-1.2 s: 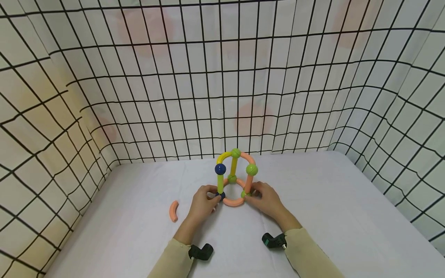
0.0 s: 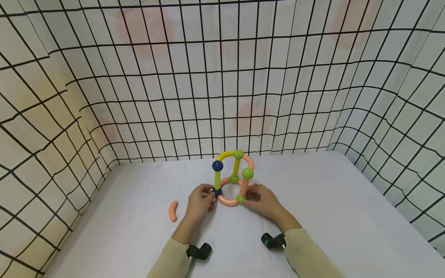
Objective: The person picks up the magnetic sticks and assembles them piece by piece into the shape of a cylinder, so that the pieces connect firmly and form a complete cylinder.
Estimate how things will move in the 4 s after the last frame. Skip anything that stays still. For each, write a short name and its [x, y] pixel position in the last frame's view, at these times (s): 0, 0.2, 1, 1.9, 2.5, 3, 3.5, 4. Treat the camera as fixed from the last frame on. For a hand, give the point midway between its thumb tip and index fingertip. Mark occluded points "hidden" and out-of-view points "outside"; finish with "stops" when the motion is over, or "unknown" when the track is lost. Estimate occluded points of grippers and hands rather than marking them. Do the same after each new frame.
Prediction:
curved pink magnetic stick: [172, 211] [172, 211] [172, 211] [172, 211] [173, 211] [172, 209] [177, 202] [185, 198]
left hand: [218, 189] [216, 188] [201, 190] [179, 201] [178, 204] [179, 200] [181, 193] [189, 190]

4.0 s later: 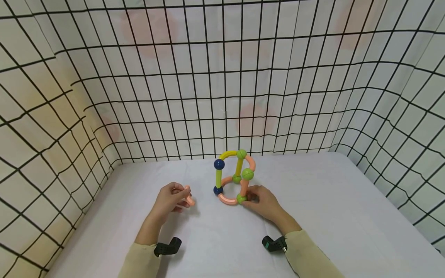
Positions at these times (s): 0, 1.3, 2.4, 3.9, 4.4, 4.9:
curved pink magnetic stick: [188, 198] [213, 186] [226, 177] [229, 173] stops
left hand: [192, 190] [214, 180] [226, 173] [229, 173] [222, 174] [219, 179]

